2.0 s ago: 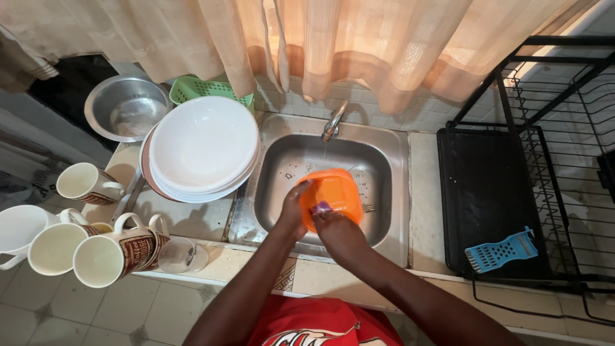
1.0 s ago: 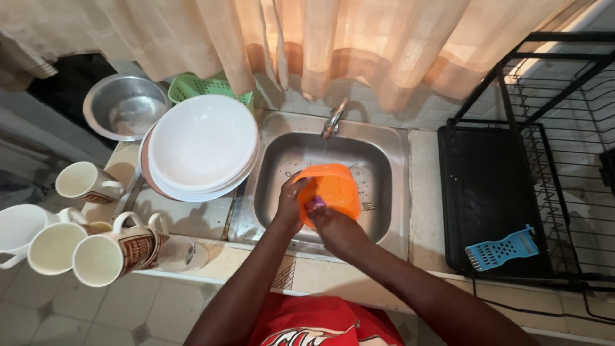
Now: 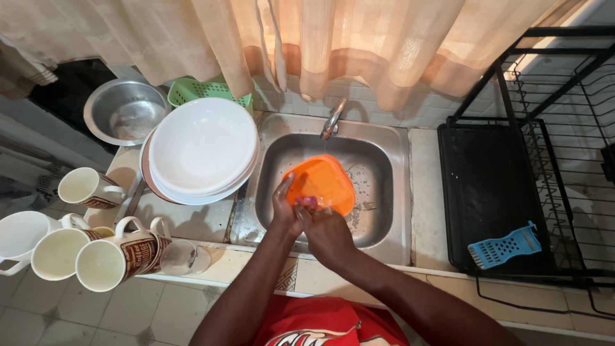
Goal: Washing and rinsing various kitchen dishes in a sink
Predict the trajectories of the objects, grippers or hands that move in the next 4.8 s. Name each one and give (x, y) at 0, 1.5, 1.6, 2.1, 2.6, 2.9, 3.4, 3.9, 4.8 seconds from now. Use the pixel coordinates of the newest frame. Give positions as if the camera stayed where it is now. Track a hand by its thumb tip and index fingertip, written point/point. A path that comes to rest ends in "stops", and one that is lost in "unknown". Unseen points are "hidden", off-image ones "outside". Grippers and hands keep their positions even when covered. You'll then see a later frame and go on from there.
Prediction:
orange plastic container: (321, 185) (316, 191) (322, 195) (322, 188) (318, 195) (329, 199) (321, 196) (320, 187) (323, 199)
purple scrubbing cloth: (308, 202) (304, 209) (310, 202) (307, 198) (317, 213) (313, 197) (318, 212) (316, 225) (324, 215)
left hand: (295, 178)/(303, 180) (294, 175)/(303, 178) (298, 178)/(305, 182) (298, 181)/(307, 183) (304, 178)/(308, 178) (310, 183)/(315, 185) (299, 186)/(308, 183) (292, 186)/(305, 181) (304, 193)/(314, 193)
right hand: (313, 225)/(301, 209) (312, 231)/(303, 215) (312, 236)/(299, 208) (301, 232)/(299, 216) (319, 231)/(309, 224) (313, 231)/(305, 210) (315, 214)/(312, 210) (326, 220)/(316, 207) (325, 233)/(317, 228)

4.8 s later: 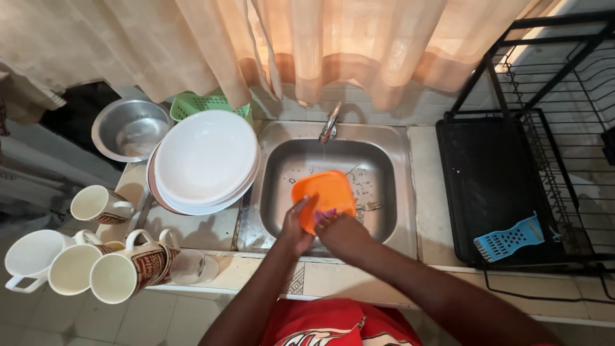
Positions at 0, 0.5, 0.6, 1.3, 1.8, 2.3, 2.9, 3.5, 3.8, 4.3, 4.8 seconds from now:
orange plastic container: (324, 200) (330, 197) (327, 196) (324, 201) (338, 200) (326, 204) (329, 193) (339, 193) (334, 188) (336, 196) (340, 203)
purple scrubbing cloth: (326, 215) (328, 212) (330, 211) (331, 212) (324, 202) (330, 218) (326, 206) (325, 196) (326, 198) (326, 206) (332, 207)
left hand: (305, 196)/(315, 194) (307, 195)/(318, 197) (307, 197)/(322, 197) (306, 183)/(314, 185) (312, 191)/(321, 196) (306, 190)/(314, 189) (307, 188)/(322, 191) (311, 185)/(320, 189) (309, 188)/(323, 189) (307, 188)/(321, 188) (319, 190)/(305, 192)
right hand: (328, 233)/(320, 229) (321, 237)/(315, 218) (322, 238)/(315, 221) (332, 232)/(324, 229) (310, 241)/(311, 213) (332, 236)/(326, 233) (318, 234)/(309, 217) (316, 227)/(310, 206) (321, 225)/(311, 209) (330, 244)/(312, 213) (343, 229)/(338, 228)

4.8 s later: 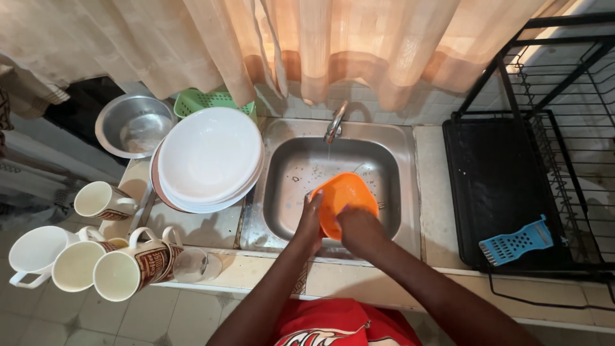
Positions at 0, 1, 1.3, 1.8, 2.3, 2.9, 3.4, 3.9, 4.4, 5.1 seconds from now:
orange plastic container: (345, 203) (336, 212) (337, 224) (335, 229) (344, 223) (340, 213) (326, 213) (340, 220) (332, 209) (313, 220)
purple scrubbing cloth: (337, 206) (349, 209) (344, 231) (350, 214) (360, 202) (373, 186) (330, 188) (333, 185) (325, 190) (311, 198)
left hand: (324, 189)/(310, 190) (322, 189)/(318, 195) (329, 191)/(329, 210) (333, 193)/(330, 213) (323, 207)/(321, 194) (330, 209)/(326, 221) (322, 205)/(335, 214) (336, 211)/(337, 229) (299, 202)/(312, 197) (307, 207)/(314, 209)
right hand: (348, 229)/(343, 227) (338, 242)/(344, 224) (360, 249)/(351, 236) (345, 265)/(351, 223) (354, 257)/(347, 239) (361, 196)/(370, 196) (331, 203)/(340, 186) (342, 186)/(332, 181) (369, 196)/(352, 189) (320, 211)/(314, 190)

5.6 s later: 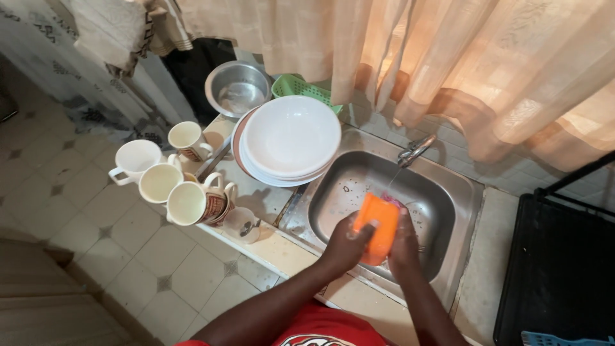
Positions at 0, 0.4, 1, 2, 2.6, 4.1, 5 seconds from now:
orange plastic container: (377, 228) (322, 142) (294, 128) (286, 127) stops
purple scrubbing cloth: (392, 202) (382, 237) (383, 239) (390, 192) (387, 193) (379, 202) (379, 201)
steel pot: (237, 89) (237, 89) (237, 89) (237, 89) (237, 89) (235, 84) (214, 57)
left hand: (382, 222)/(377, 224) (352, 175)/(342, 157) (324, 158)/(317, 139) (354, 254)/(353, 253) (276, 107)/(272, 99) (214, 82)/(204, 72) (184, 52)/(176, 42)
right hand: (405, 213)/(391, 204) (394, 230)/(384, 227) (393, 231)/(380, 223) (391, 190)/(388, 184) (388, 192)/(390, 184) (382, 195)/(372, 191) (384, 194)/(377, 190)

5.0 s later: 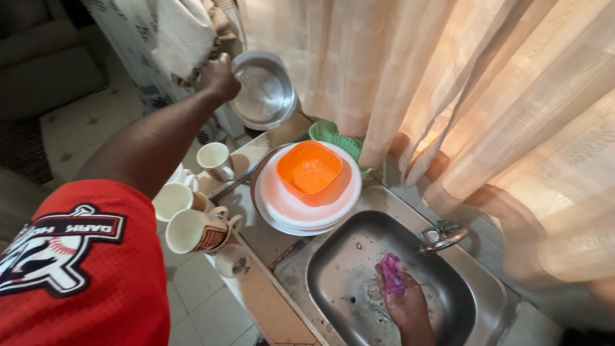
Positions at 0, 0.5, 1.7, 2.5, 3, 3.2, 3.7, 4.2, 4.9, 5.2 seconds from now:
purple scrubbing cloth: (391, 274) (395, 259) (442, 280) (430, 307) (410, 298) (408, 286) (384, 287) (379, 292) (372, 299) (369, 302)
steel pot: (259, 90) (231, 120) (392, 327) (387, 261) (390, 266) (388, 265) (383, 269) (377, 282) (370, 286) (378, 288)
left hand: (232, 81)/(228, 71) (176, 100)/(179, 90) (350, 321)/(342, 291) (359, 268)/(351, 252) (366, 256)/(360, 245) (362, 262)/(362, 245) (365, 264)/(383, 247) (356, 273)/(372, 256) (353, 271)/(358, 250) (354, 277)/(366, 255)
right hand: (398, 268)/(392, 260) (403, 251)/(397, 243) (452, 272)/(445, 264) (441, 309)/(441, 303) (414, 297)/(418, 292) (404, 296)/(411, 285) (389, 311)/(391, 310) (349, 323)/(353, 314) (352, 322)/(344, 311) (368, 318)/(368, 309)

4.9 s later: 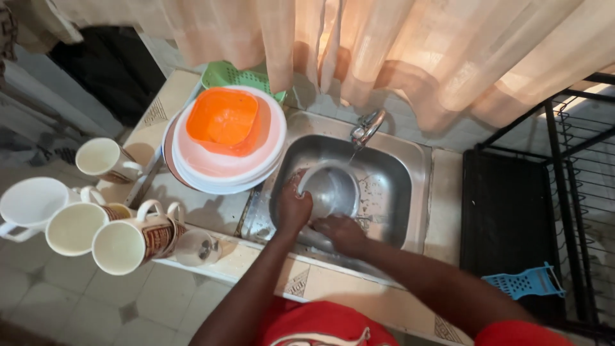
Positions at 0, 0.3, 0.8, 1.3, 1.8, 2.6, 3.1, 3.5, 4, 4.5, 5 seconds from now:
purple scrubbing cloth: (332, 207) (331, 211) (343, 188) hidden hidden hidden hidden (354, 212) (351, 208) (348, 205) (345, 202)
steel pot: (327, 196) (335, 192) (330, 205) (330, 198) (336, 192) (349, 187) (353, 184) (341, 209) (346, 191) stops
left hand: (308, 191)/(304, 171) (311, 194)/(313, 170) (313, 197)/(320, 180) (305, 197)/(312, 176) (308, 201)/(310, 177) (312, 195)/(327, 171) (326, 193)/(338, 166) (320, 192)/(340, 175) (315, 191)/(331, 169) (311, 196)/(313, 173) (315, 186)/(323, 164)
right hand: (326, 233)/(316, 228) (336, 223)/(333, 216) (355, 201)/(341, 194) (329, 237)/(324, 227) (314, 242)/(315, 233) (317, 237)/(319, 230) (333, 229)/(334, 228) (359, 223)/(352, 222) (327, 223)/(332, 228) (319, 233)/(317, 228) (345, 215)/(340, 211)

